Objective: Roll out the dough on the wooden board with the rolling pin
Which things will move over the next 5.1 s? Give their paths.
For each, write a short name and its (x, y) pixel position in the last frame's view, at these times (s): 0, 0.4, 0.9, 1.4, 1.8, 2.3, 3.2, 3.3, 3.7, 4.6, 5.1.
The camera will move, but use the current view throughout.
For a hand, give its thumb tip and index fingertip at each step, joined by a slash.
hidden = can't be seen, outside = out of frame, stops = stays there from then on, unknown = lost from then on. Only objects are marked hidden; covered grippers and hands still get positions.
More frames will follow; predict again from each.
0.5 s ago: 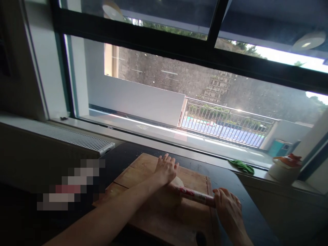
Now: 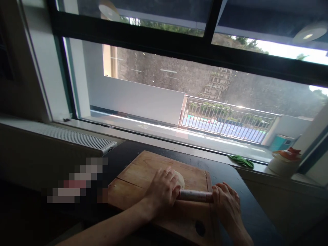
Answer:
wooden rolling pin: (194, 196) (186, 179) (183, 176) (178, 173) (172, 169) (172, 169) (170, 168) (169, 167) (176, 174) (174, 171) (171, 168)
right hand: (215, 190)/(212, 190) (195, 167)/(194, 173) (182, 161)/(182, 167) (175, 158)/(174, 162) (167, 155)/(170, 155) (166, 157)/(168, 157) (164, 155)/(167, 155) (163, 155)/(166, 154) (172, 161)/(173, 160) (169, 158)/(170, 159) (165, 155)/(167, 157)

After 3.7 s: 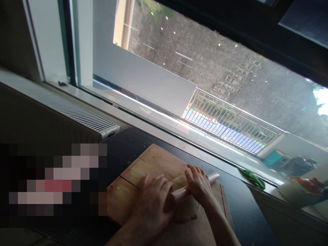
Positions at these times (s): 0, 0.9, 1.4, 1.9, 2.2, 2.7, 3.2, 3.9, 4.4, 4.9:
wooden rolling pin: (192, 189) (189, 183) (185, 178) (186, 178) (187, 178) (190, 180) (193, 187) (187, 179) (186, 177) (194, 188)
left hand: (171, 202)/(174, 188) (172, 200)/(173, 183) (170, 196)/(172, 182) (171, 197)/(172, 181) (172, 197)/(173, 184) (174, 198)/(176, 186) (175, 196)/(177, 191) (175, 198)/(176, 189) (176, 203)/(175, 180) (177, 199)/(174, 186)
right hand: (187, 169)/(185, 165) (182, 163)/(181, 163) (177, 157)/(178, 159) (177, 156)/(177, 159) (179, 160)/(178, 161) (183, 162)/(181, 162) (188, 166)/(184, 168) (180, 160)/(178, 162) (177, 158)/(177, 158) (185, 172)/(182, 168)

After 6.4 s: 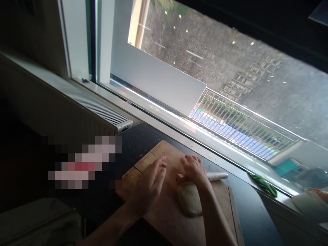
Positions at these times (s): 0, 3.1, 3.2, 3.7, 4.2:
wooden rolling pin: (202, 178) (212, 186) (213, 188) (214, 192) (216, 201)
left hand: (164, 169)/(166, 159) (172, 178)/(173, 169) stops
right hand: (185, 159)/(184, 160) (205, 158)/(203, 162) (205, 159)/(203, 162) (203, 161)/(199, 164) (200, 165)/(194, 166)

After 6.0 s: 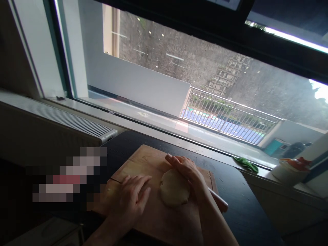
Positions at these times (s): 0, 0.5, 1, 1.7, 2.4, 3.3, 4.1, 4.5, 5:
wooden rolling pin: hidden (189, 190) (188, 192) (182, 193) (183, 195) (180, 193) (180, 192) (182, 179) (181, 191)
left hand: (149, 188)/(153, 179) (146, 169)/(150, 164) (144, 167)/(148, 164) (146, 167)/(149, 163) (146, 167)/(149, 163) (146, 166)/(149, 163) stops

